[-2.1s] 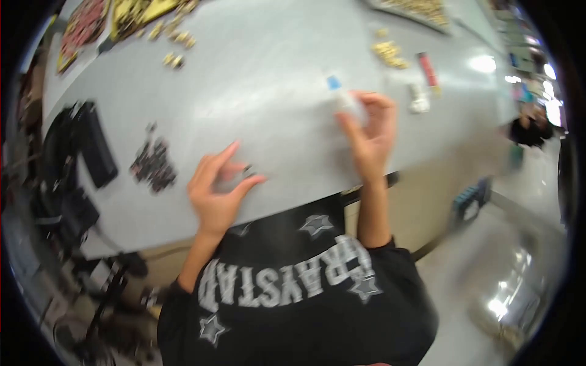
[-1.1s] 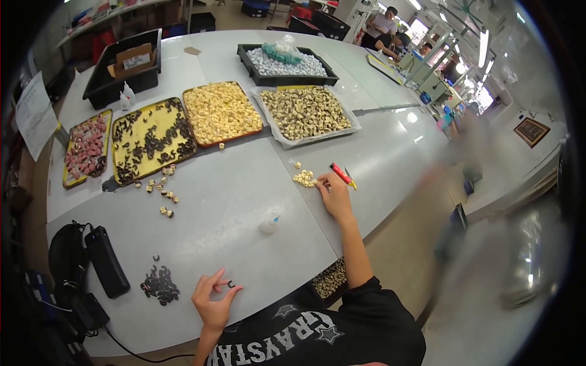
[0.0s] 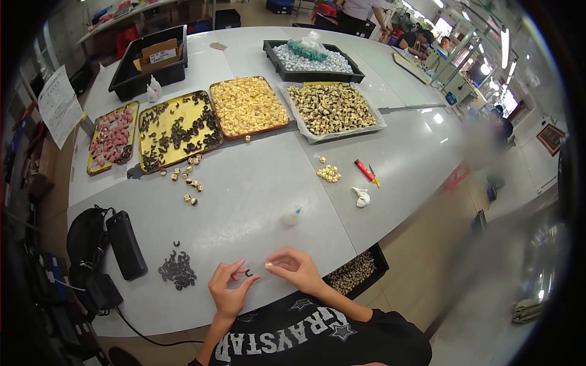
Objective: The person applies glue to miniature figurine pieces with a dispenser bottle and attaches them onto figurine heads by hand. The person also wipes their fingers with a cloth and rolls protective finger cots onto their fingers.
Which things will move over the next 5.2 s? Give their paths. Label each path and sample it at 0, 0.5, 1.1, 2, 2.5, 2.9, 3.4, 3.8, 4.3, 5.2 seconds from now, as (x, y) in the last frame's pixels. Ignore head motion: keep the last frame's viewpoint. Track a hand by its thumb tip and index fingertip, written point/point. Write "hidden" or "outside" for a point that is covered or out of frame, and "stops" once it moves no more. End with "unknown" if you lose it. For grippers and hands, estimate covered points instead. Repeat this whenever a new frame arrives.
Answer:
black figurine hair piece: (248, 273) (253, 275) (256, 270) (266, 236) (270, 238) hidden hidden hidden (212, 192) hidden
cream figurine head: (268, 265) (260, 274) (260, 268) (272, 237) (272, 237) hidden hidden hidden (212, 191) hidden
left hand: (258, 279)/(242, 260) (258, 280)/(248, 262) (263, 273)/(251, 254) (254, 266)/(242, 251) (246, 263)/(241, 253) (231, 272)/(230, 267) (163, 274)/(156, 268) (166, 268)/(162, 266) (164, 275)/(160, 274) (158, 275)/(155, 274)
right hand: (273, 268)/(270, 258) (263, 275)/(259, 269) (265, 268)/(263, 259) (272, 239)/(268, 232) (274, 240)/(271, 235) (273, 243)/(272, 242) (263, 251)/(265, 250) (258, 252)/(257, 247) (233, 195)/(230, 179) (233, 252)/(220, 240)

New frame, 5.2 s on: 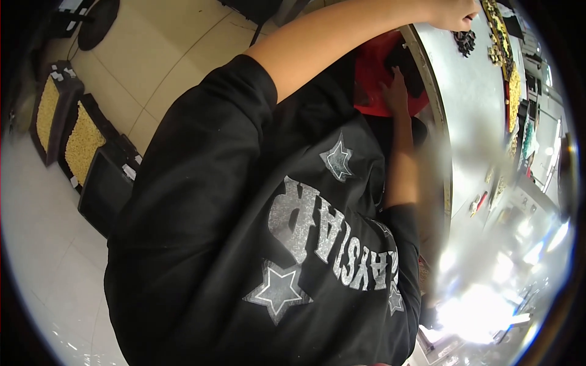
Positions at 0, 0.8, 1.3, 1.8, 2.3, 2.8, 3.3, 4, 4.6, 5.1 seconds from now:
crumpled white cloth: (472, 208) (472, 208) (472, 208) (471, 200) (470, 192) hidden hidden (469, 201) (463, 200) (458, 199)
left hand: (466, 15)/(460, 8) (479, 25)/(475, 16) (454, 5)/(454, 0) (447, 7)/(452, 7) (446, 6)/(453, 7) outside (448, 18)/(457, 15) (445, 17)/(457, 17) (440, 12)/(454, 13) (443, 11)/(454, 13)
right hand: (385, 78)/(399, 63) (397, 120)/(402, 112) (439, 176)/(444, 168) (467, 208)/(471, 206) (464, 202)/(469, 198) (477, 203)/(481, 200) (473, 212)/(477, 207) (474, 215)/(481, 211) (473, 217)/(482, 214) (469, 217)/(478, 214)

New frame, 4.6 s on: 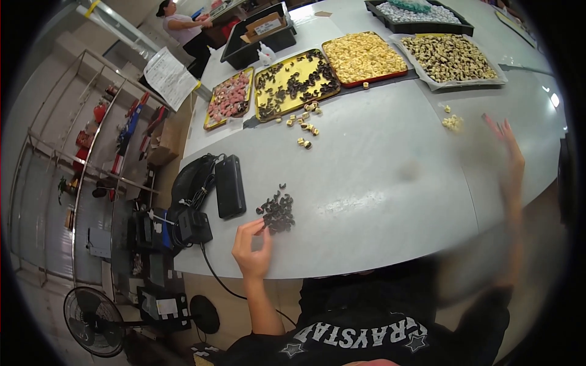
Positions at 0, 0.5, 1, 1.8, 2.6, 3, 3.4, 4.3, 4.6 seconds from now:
black figurine hair piece: hidden hidden (260, 227) (342, 204) (367, 221) (336, 209) (341, 196) (360, 210) (361, 220)
left hand: (266, 230)/(262, 224) (264, 230)/(262, 225) (261, 232)/(257, 227) (337, 209)/(339, 203) (361, 224)/(364, 220) (330, 207)/(336, 202) (336, 197)/(344, 187) (357, 219)/(357, 197) (359, 232)/(359, 210)
right hand: (508, 146)/(506, 127) (509, 149)/(507, 131) (501, 144)/(500, 139) (499, 144)/(500, 141) (503, 143)/(501, 135) (483, 149)/(489, 131) (424, 172)/(427, 132) (421, 143)/(401, 153) (415, 159)/(401, 158)

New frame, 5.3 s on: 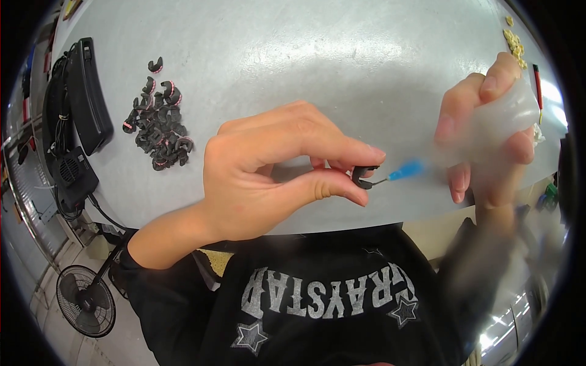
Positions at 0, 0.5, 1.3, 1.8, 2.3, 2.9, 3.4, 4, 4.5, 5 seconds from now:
clear glue bottle with blue needle tip: hidden hidden hidden (502, 138) (514, 119) (464, 39) stops
black figurine hair piece: (363, 177) (366, 179) (366, 183) (367, 185) (369, 171) (336, 129) (361, 133) (364, 157) (367, 151) (341, 168)
cream figurine head: hidden hidden hidden hidden hidden hidden hidden (389, 155) (385, 154) (349, 171)
left hand: (357, 204)/(365, 157) (359, 206)/(368, 161) (357, 208)/(368, 163) (356, 212)/(367, 166) (359, 200)/(371, 150) (334, 150)/(346, 115) (349, 154)/(371, 122) (354, 180)/(376, 137) (353, 169)/(377, 140) (335, 174)/(358, 151)

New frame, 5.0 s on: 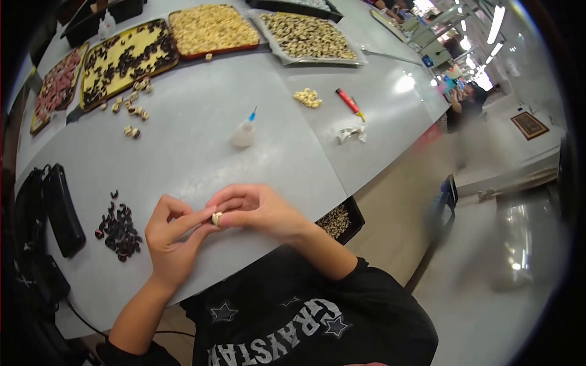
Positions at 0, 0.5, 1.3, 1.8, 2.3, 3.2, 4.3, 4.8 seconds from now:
black figurine hair piece: (212, 219) (235, 174) (238, 173) (239, 170) (237, 183) (244, 177) (237, 181) (248, 209)
cream figurine head: (217, 219) (238, 176) (240, 175) (242, 172) (240, 185) (247, 174) (241, 180) (253, 212)
left hand: (215, 227)/(212, 204) (209, 215)/(203, 196) unknown
right hand: (223, 220)/(211, 204) (241, 183)/(232, 163) (243, 180)/(234, 165) (244, 175)/(234, 160) (240, 187)/(233, 180) (252, 171)/(237, 167) (245, 180)/(229, 168) (249, 213)/(255, 149)

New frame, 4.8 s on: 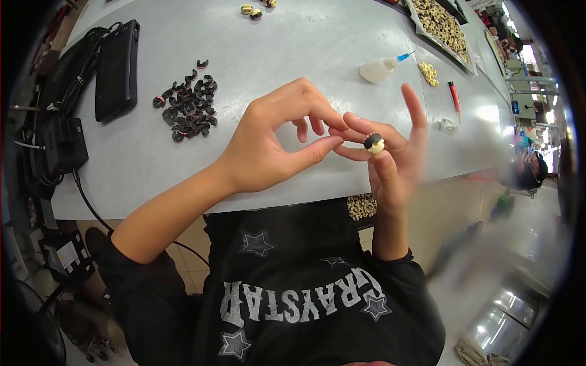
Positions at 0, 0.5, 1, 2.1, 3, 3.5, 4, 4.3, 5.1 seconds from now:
clear glue bottle with blue needle tip: (377, 70) (377, 70) (377, 70) (377, 70) (410, 60) (398, 86) (394, 88) (394, 88) (399, 72)
black figurine hair piece: (372, 141) (380, 161) (357, 120) hidden hidden hidden hidden hidden hidden
cream figurine head: (376, 146) (384, 166) (360, 126) hidden hidden hidden hidden hidden hidden
black figurine hair piece: hidden hidden hidden hidden (333, 105) (339, 111) (342, 114) (341, 114) (344, 127)
left hand: (331, 143)/(339, 128) (319, 157)/(333, 140) (312, 121)/(313, 113) (207, 66)/(198, 60) (327, 116)/(310, 80) (328, 124)/(310, 86) (330, 127)/(312, 88) (328, 127)/(312, 89) (335, 147)/(309, 119)
right hand: (382, 144)/(399, 88) (375, 146)/(406, 93) (367, 129)/(394, 75) (384, 75)/(406, 59) (425, 55)/(400, 48) (415, 79)/(384, 74) (413, 83)/(382, 78) (411, 81)/(380, 79) (424, 66)/(390, 59)

